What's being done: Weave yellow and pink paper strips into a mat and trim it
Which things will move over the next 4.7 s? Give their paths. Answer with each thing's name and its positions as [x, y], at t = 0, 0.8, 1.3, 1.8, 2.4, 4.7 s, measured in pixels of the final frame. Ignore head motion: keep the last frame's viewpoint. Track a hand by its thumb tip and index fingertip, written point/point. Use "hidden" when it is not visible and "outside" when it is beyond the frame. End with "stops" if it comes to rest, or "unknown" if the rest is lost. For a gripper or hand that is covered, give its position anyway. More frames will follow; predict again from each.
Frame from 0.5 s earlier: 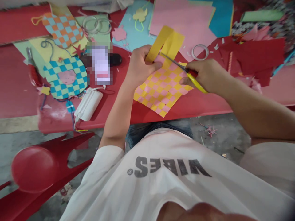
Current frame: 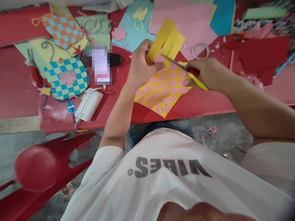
right hand: [178, 84]/[183, 75] [183, 87]/[184, 72] [180, 83]/[187, 75] stops

